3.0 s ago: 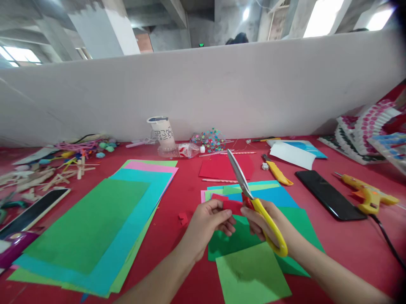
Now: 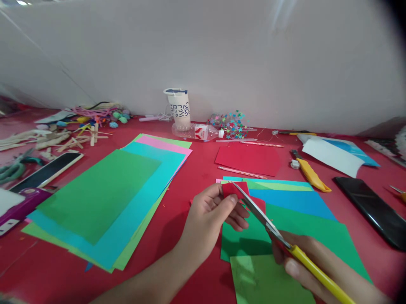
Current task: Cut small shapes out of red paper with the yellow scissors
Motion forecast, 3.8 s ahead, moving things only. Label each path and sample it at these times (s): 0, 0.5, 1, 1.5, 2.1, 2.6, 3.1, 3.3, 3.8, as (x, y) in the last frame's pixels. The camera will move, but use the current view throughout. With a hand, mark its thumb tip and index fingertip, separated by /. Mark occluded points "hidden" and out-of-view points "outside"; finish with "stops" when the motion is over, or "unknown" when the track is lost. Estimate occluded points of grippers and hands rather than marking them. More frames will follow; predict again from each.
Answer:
left hand: (237, 196)/(242, 201) (238, 196)/(242, 202) (238, 197)/(241, 204) (237, 196)/(240, 203) (236, 197)/(238, 202) (242, 197)/(243, 205) (242, 197)/(241, 207) (242, 196)/(240, 207) (232, 189)/(228, 196)

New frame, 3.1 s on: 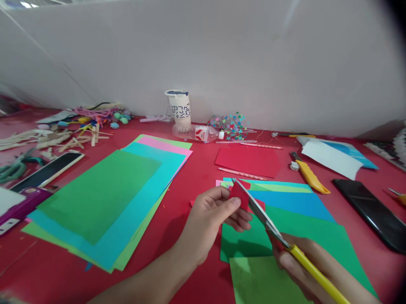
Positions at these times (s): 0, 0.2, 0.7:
small red paper piece: (240, 194) (240, 194) (231, 190)
left hand: (242, 198)/(241, 208) (242, 197)/(240, 208) (232, 190)/(228, 197)

